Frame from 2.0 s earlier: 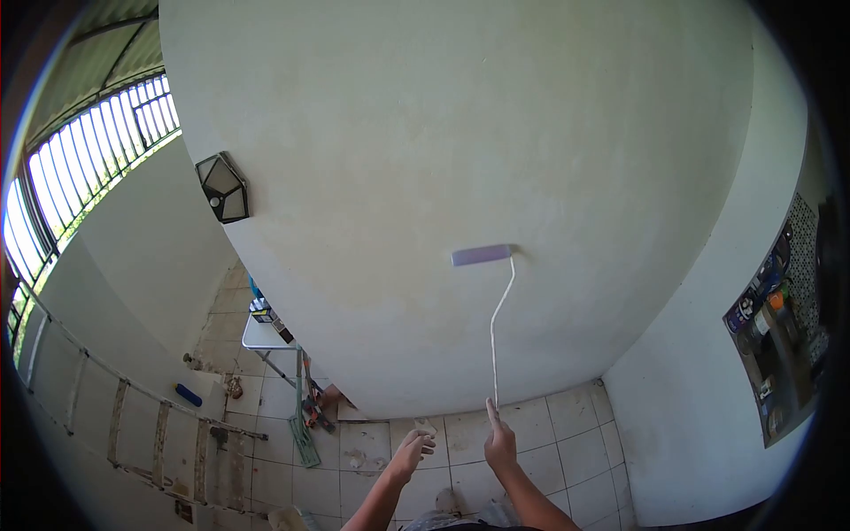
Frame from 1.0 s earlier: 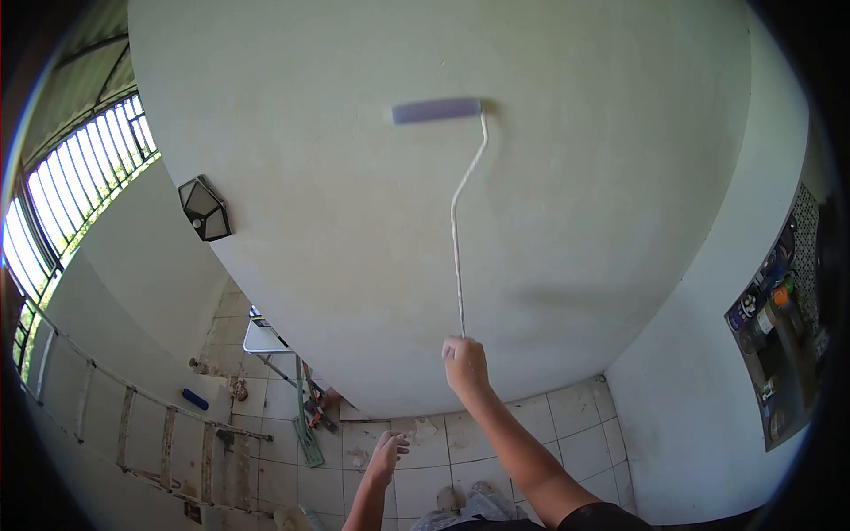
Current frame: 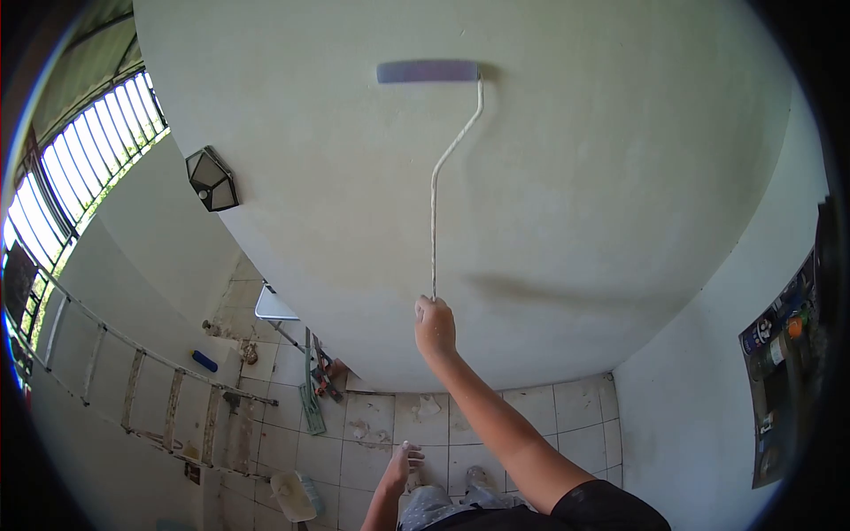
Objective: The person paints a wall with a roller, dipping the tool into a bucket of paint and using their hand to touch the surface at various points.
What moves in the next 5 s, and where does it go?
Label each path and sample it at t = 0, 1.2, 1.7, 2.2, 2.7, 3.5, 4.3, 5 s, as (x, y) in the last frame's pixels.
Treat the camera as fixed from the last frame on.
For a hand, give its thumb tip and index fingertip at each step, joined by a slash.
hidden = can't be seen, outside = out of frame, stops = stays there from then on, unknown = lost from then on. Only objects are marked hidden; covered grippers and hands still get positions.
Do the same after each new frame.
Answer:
long-handled purple paint roller: (434, 177) (400, 359) (374, 169) (388, 334) (389, 331) (347, 296) (339, 282) (332, 289)
left hand: (406, 444)/(421, 450) (350, 449)/(357, 454) (347, 425)/(355, 428) (349, 425)/(353, 428) (374, 420)/(377, 416) (352, 300)/(334, 281) (339, 284)/(323, 267) (327, 302)/(324, 282)
right hand: (423, 316)/(422, 319) (386, 435)/(386, 439) (346, 313)/(345, 317) (393, 413)/(394, 416) (403, 411)/(405, 413) (367, 411)/(365, 391) (362, 389)/(357, 373) (361, 409)/(357, 384)

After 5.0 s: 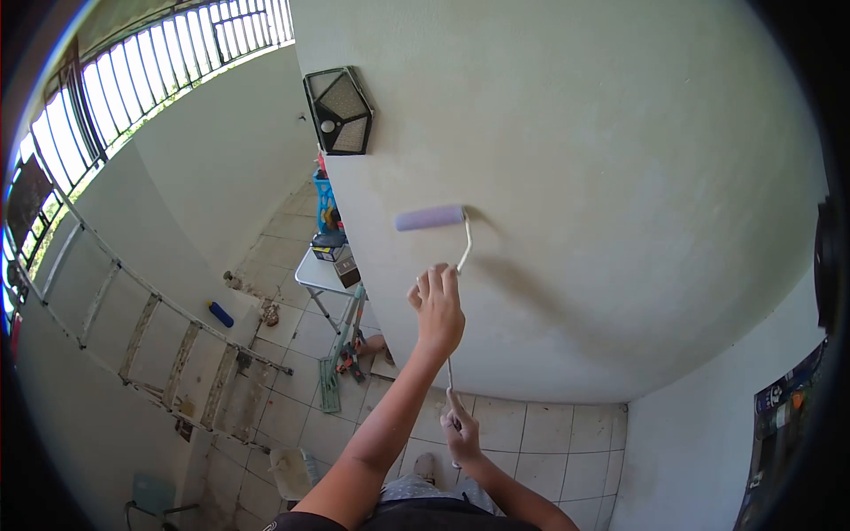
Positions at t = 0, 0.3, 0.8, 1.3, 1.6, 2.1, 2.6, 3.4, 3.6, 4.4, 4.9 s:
long-handled purple paint roller: (452, 281) (435, 325) (393, 286) (379, 246) (388, 278) (383, 275) (396, 336) (398, 327) (385, 290) (396, 353) (386, 346)
left hand: (449, 297)/(453, 273) (430, 340)/(437, 320) (390, 295)/(400, 283) (372, 252)/(380, 244) (387, 280)/(393, 275) (380, 283)/(389, 277) (392, 345)/(399, 338) (393, 331)/(400, 324) (380, 298)/(387, 291) (392, 347)/(398, 342) (382, 343)/(386, 337)
right hand: (448, 417)/(452, 390) (428, 431)/(421, 428) (372, 420)/(382, 434) (335, 392)/(345, 406) (362, 408)/(367, 418) (348, 419)/(354, 429) (342, 455)/(348, 467) (358, 448)/(361, 456) (357, 425)/(358, 435) (358, 458)/(358, 467) (333, 452)/(337, 465)

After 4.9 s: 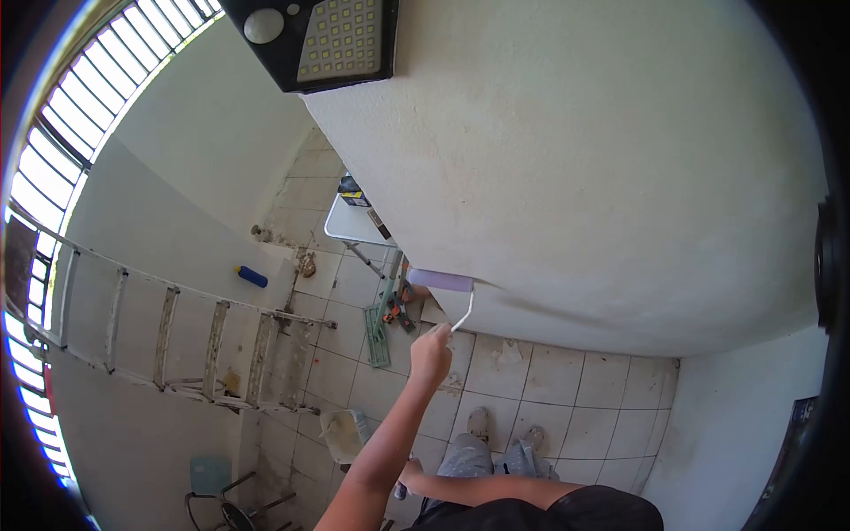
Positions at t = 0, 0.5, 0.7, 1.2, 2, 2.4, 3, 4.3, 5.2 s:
long-handled purple paint roller: (445, 335) (439, 321) (443, 332) (444, 335) (437, 279) (447, 310) (491, 346) (498, 338) (496, 334)
left hand: (442, 341)/(446, 334) (439, 323)/(441, 318) (438, 336)/(443, 333) (440, 339)/(443, 340) (437, 296)/(437, 297) (443, 324)/(445, 324) (493, 352)/(496, 349) (505, 342)/(507, 337) (505, 335)/(508, 329)
right hand: (387, 457)/(393, 471) (391, 442)/(399, 459) (378, 460)/(386, 474) (370, 475)/(370, 484) (395, 442)/(405, 457) (378, 466)/(387, 478) (419, 463)/(429, 474) (448, 453)/(454, 462) (452, 448)/(457, 457)

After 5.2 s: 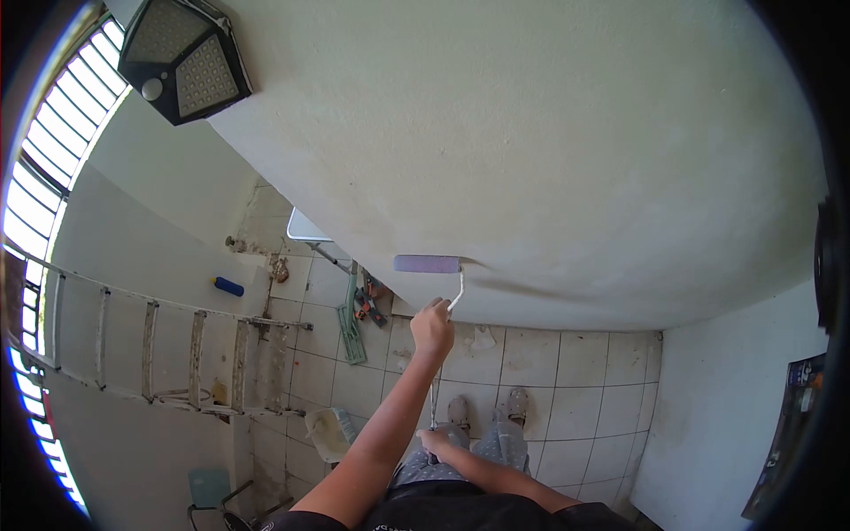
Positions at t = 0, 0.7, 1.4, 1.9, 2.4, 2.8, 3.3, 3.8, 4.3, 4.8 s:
long-handled purple paint roller: (442, 315) (503, 329) (503, 308) (501, 318) (504, 295) (496, 294) (488, 324) (564, 336) (545, 313) (546, 298)
left hand: (445, 314)/(448, 308) (504, 346)/(508, 342) (512, 314)/(509, 313) (504, 324)/(504, 324) (509, 307)/(511, 306) (499, 298)/(500, 296) (487, 329)/(487, 331) (566, 347)/(564, 347) (550, 325)/(545, 325) (555, 312)/(553, 312)
right hand: (417, 433)/(422, 441) (442, 452)/(451, 460) (446, 453)/(454, 459) (442, 452)/(447, 462) (452, 446)/(461, 454) (444, 432)/(452, 442) (427, 452)/(426, 457) (466, 461)/(475, 471) (485, 462)/(496, 467) (478, 455)/(484, 463)

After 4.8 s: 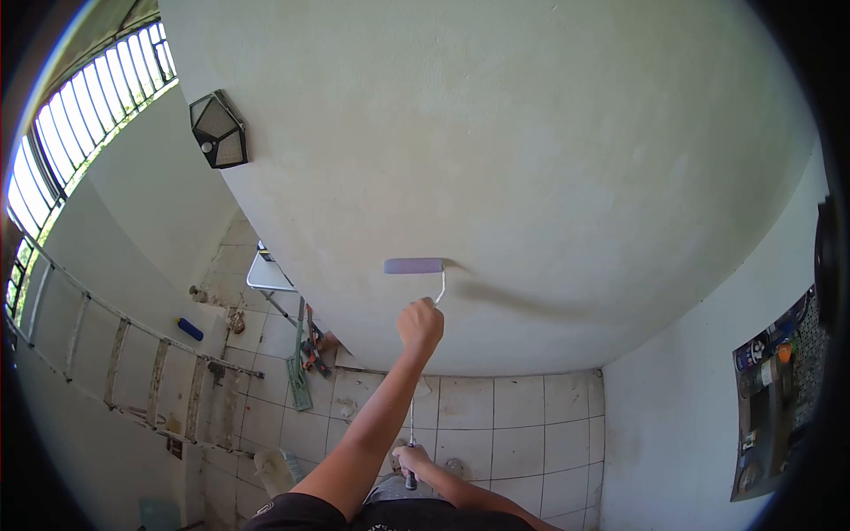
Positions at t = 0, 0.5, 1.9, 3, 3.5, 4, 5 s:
long-handled purple paint roller: (429, 308) (421, 251) (515, 12) (319, 487) (252, 482) (269, 490) (267, 497)
left hand: (429, 311)/(430, 313) (418, 253)/(419, 257) (321, 481)/(325, 472) (314, 528)/(315, 527) (301, 514)/(305, 514) (330, 520)/(333, 518) (336, 526)/(339, 525)
right hand: (394, 452)/(399, 458) (372, 421)/(381, 432) (495, 265)/(511, 283) (376, 495)/(382, 495) (280, 476)/(281, 472) (269, 480)/(272, 478) (275, 485)/(276, 484)

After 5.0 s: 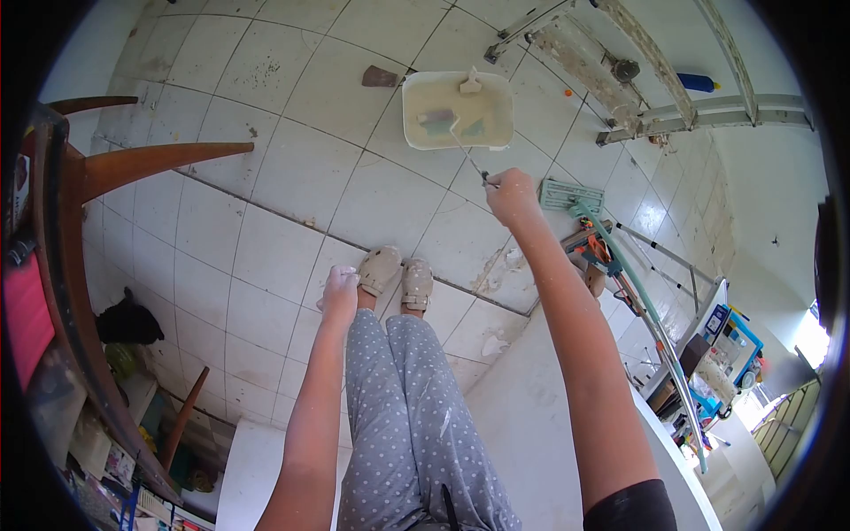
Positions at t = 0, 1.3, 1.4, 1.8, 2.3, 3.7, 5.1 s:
long-handled purple paint roller: (453, 131) (454, 127) (453, 129) (453, 141) (501, 215) hidden hidden
left hand: (351, 277)/(350, 271) (395, 281)/(394, 273) (396, 280)/(395, 273) (393, 283)/(395, 278) (359, 349)/(353, 342) (598, 515)/(597, 500) outside
right hand: (491, 188)/(489, 186) (477, 189)/(483, 192) (473, 188)/(479, 192) (472, 212)/(475, 220) (502, 429)/(497, 423) unknown

